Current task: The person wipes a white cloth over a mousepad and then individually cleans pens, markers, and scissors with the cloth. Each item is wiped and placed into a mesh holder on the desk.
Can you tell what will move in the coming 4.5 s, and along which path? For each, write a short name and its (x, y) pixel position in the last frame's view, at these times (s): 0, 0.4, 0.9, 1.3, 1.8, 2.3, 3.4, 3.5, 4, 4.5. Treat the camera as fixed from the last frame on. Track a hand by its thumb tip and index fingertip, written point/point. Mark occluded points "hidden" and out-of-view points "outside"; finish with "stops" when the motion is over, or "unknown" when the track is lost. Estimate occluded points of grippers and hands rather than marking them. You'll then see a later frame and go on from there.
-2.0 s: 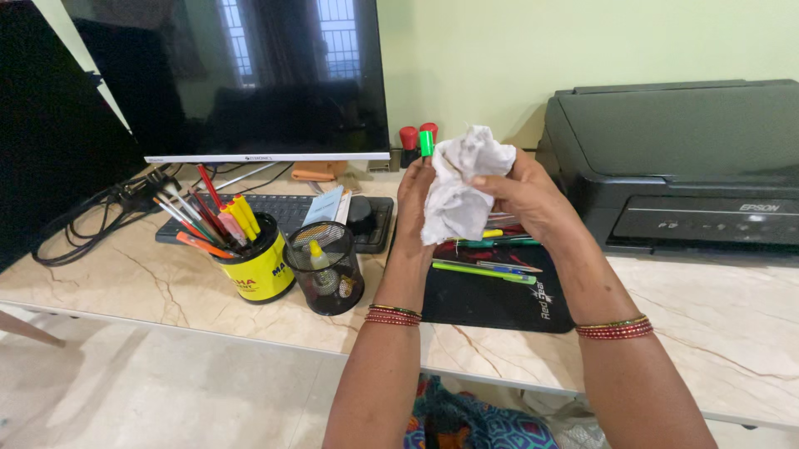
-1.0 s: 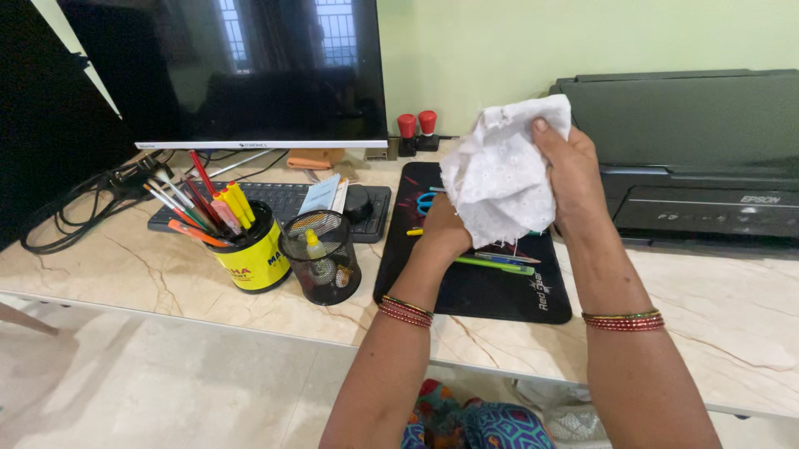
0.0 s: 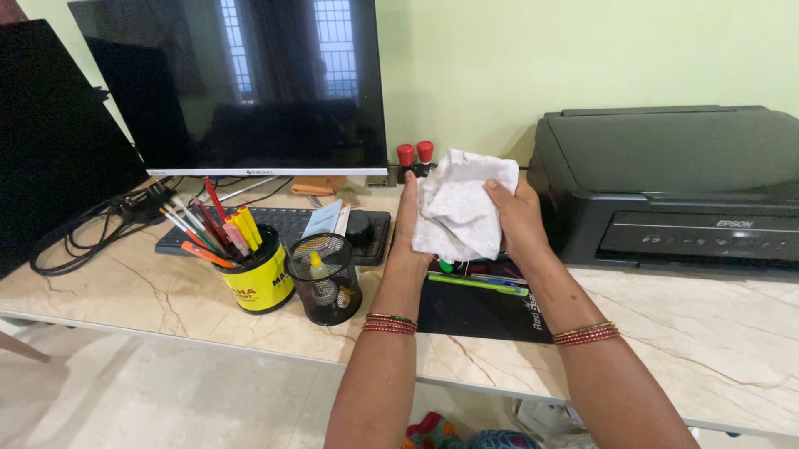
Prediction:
white cloth: (459, 206) (451, 194) (452, 199) (449, 199) (438, 193) (484, 190) (454, 190) (452, 189) (453, 204) (487, 193)
left hand: (412, 178)/(450, 174) (419, 183)/(441, 175) (424, 175)/(458, 168) (427, 175)/(457, 167) (411, 177)/(439, 159) (464, 189)/(481, 163) (440, 178)/(455, 190) (440, 177)/(452, 178) (416, 178)/(445, 161) (471, 209)/(463, 179)
right hand: (489, 183)/(484, 174) (452, 208)/(498, 157) (465, 203)/(479, 170) (457, 219)/(470, 185) (445, 202)/(457, 184) (492, 184)/(487, 171) (444, 220)/(443, 200) (438, 225)/(442, 207) (487, 183)/(511, 154) (510, 176)/(512, 177)

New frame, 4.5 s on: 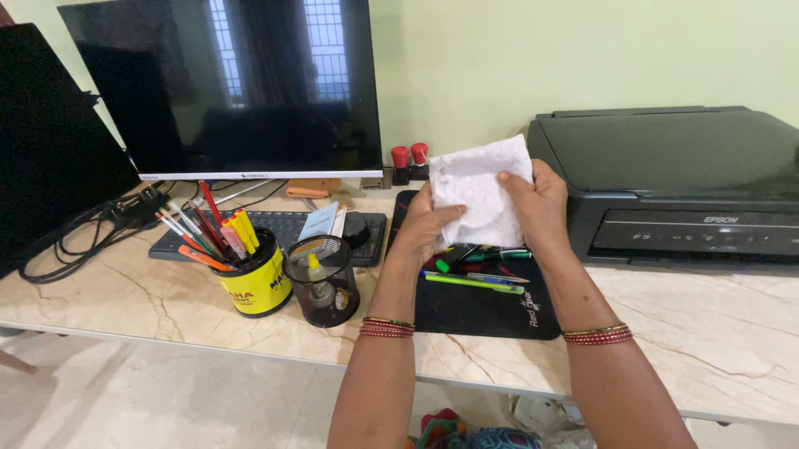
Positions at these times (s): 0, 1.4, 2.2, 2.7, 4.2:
white cloth: (479, 192) (470, 241) (468, 209) (469, 199) (479, 199)
left hand: (464, 208)/(456, 179) (462, 204)/(461, 194) (451, 203)/(433, 171) (447, 201)/(433, 167) (433, 198)/(425, 150)
right hand: (503, 175)/(505, 176) (480, 226)/(475, 213) (480, 205)/(479, 190) (482, 210)/(478, 185) (496, 187)/(495, 183)

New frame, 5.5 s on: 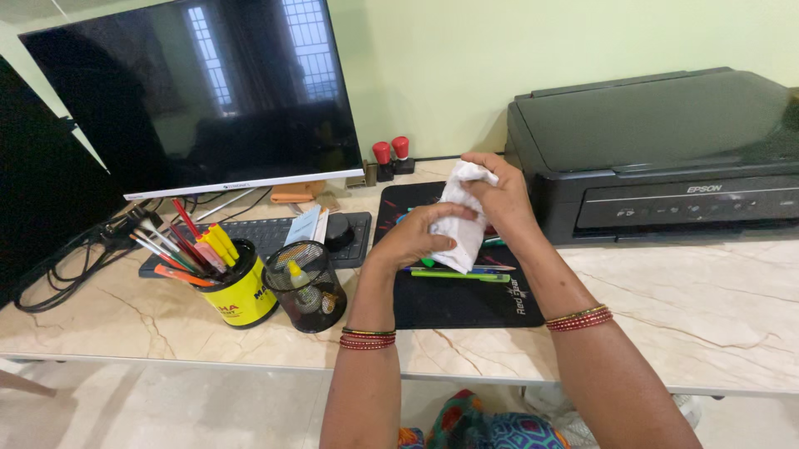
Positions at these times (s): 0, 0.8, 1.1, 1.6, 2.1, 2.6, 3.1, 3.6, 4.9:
white cloth: (461, 215) (430, 188) (427, 181) (415, 170) (444, 171) (439, 182) (441, 188) (447, 181) (450, 176)
black highlighter with green cap: (432, 259) (432, 259) (432, 259) (432, 259) (432, 259) (432, 259) (432, 259) (432, 259) (425, 201)
left hand: (451, 251)/(473, 221) (428, 208)/(425, 181) (417, 200)/(426, 180) (413, 181)/(404, 158) (436, 190)/(431, 169) (438, 182)/(434, 174) (430, 180)/(433, 178) (408, 178)/(430, 174) (441, 197)/(449, 182)
right hand: (467, 184)/(463, 162) (454, 202)/(435, 189) (443, 206)/(424, 193) (427, 193)/(465, 144) (449, 178)/(453, 156) (443, 192)/(441, 173) (441, 199)/(437, 177) (451, 185)/(447, 168) (458, 184)/(454, 154)

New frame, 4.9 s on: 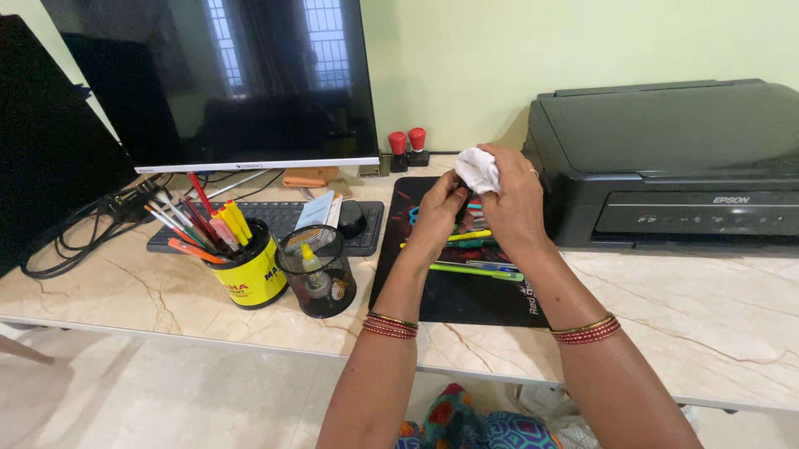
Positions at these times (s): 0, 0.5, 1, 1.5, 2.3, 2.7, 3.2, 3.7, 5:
white cloth: (477, 171) (496, 159) (482, 163) (506, 145) (496, 158) (468, 174) (472, 171) (357, 207) (305, 231)
black highlighter with green cap: (459, 193) (457, 176) (452, 187) (452, 178) (456, 178) (433, 161) (435, 165) (313, 253) hidden
left hand: (462, 192)/(471, 178) (460, 197)/(454, 165) (460, 205)/(449, 177) (458, 195)/(454, 170) (466, 187)/(453, 172) (433, 172)/(433, 157) (448, 181)/(437, 155) (359, 248)/(335, 225) (284, 301)/(263, 266)
right hand: (484, 180)/(483, 149) (495, 160)/(499, 138) (493, 173)/(486, 143) (511, 150)/(513, 123) (488, 162)/(494, 135) (461, 183)/(463, 157) (459, 172)/(467, 140) (341, 215)/(333, 187) (294, 236)/(300, 214)

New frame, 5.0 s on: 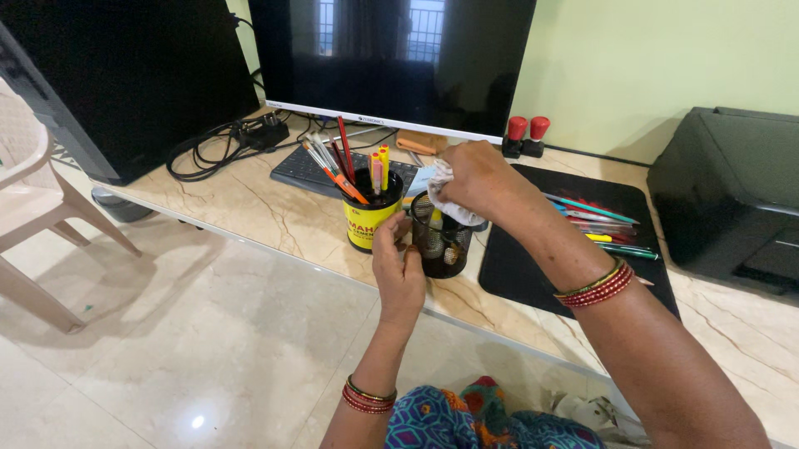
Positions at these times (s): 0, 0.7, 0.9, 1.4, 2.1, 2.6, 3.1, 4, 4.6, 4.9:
white cloth: (449, 193) (449, 192) (464, 166) (544, 181) (539, 198) stops
black highlighter with green cap: hidden hidden (458, 225) (458, 225) (462, 222) (451, 205) (448, 212) (452, 221) (448, 213) (461, 216)
left hand: (411, 254)/(402, 216) (413, 254)/(407, 221) (412, 253)/(408, 223) (416, 247)/(414, 231) (472, 222)/(483, 207) (464, 199)/(470, 174) (451, 191)/(446, 175) (467, 206)/(462, 204) (463, 191)/(461, 187) (459, 188)/(458, 185)
right hand: (440, 195)/(447, 176) (435, 197)/(446, 175) (450, 171)/(463, 152) (534, 177)/(540, 168) (529, 195)/(542, 181) (529, 196)/(538, 181) (529, 197)/(539, 184) (529, 200)/(539, 190) stops

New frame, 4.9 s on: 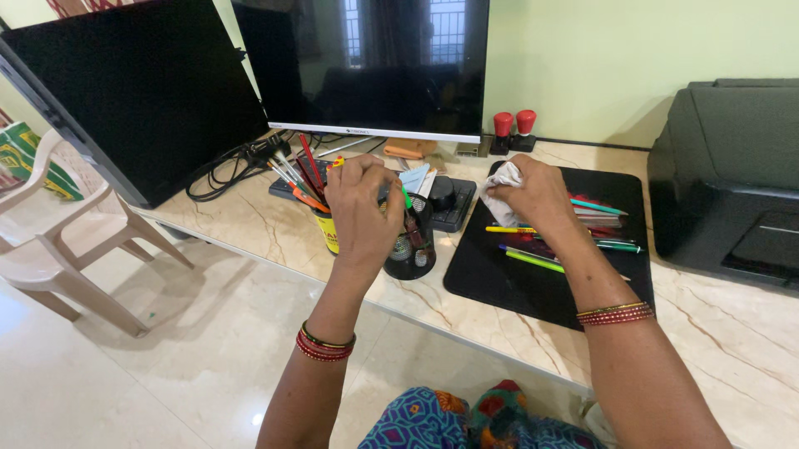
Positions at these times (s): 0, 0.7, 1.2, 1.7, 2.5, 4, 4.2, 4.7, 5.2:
white cloth: (502, 191) (500, 193) (511, 181) (514, 180) (563, 146) (569, 166) (537, 179) (531, 181) (566, 185)
blue-handled scissors: hidden hidden hidden hidden hidden (519, 177) (524, 166) (506, 168) (515, 166)
left hand: (396, 186)/(394, 183) (391, 187)/(391, 184) (384, 194)/(381, 190) (380, 197)/(374, 187) (528, 192)/(529, 183) (500, 173)/(492, 149) (503, 162)/(503, 141) (488, 154)/(490, 156) (486, 150)/(478, 151)
right hand: (490, 191)/(505, 179) (489, 194)/(506, 181) (502, 178)/(519, 163) (504, 178)/(520, 165) (553, 139)/(574, 124) (564, 171)/(579, 151) (529, 187)/(545, 174) (522, 190)/(524, 170) (563, 188)/(565, 177)

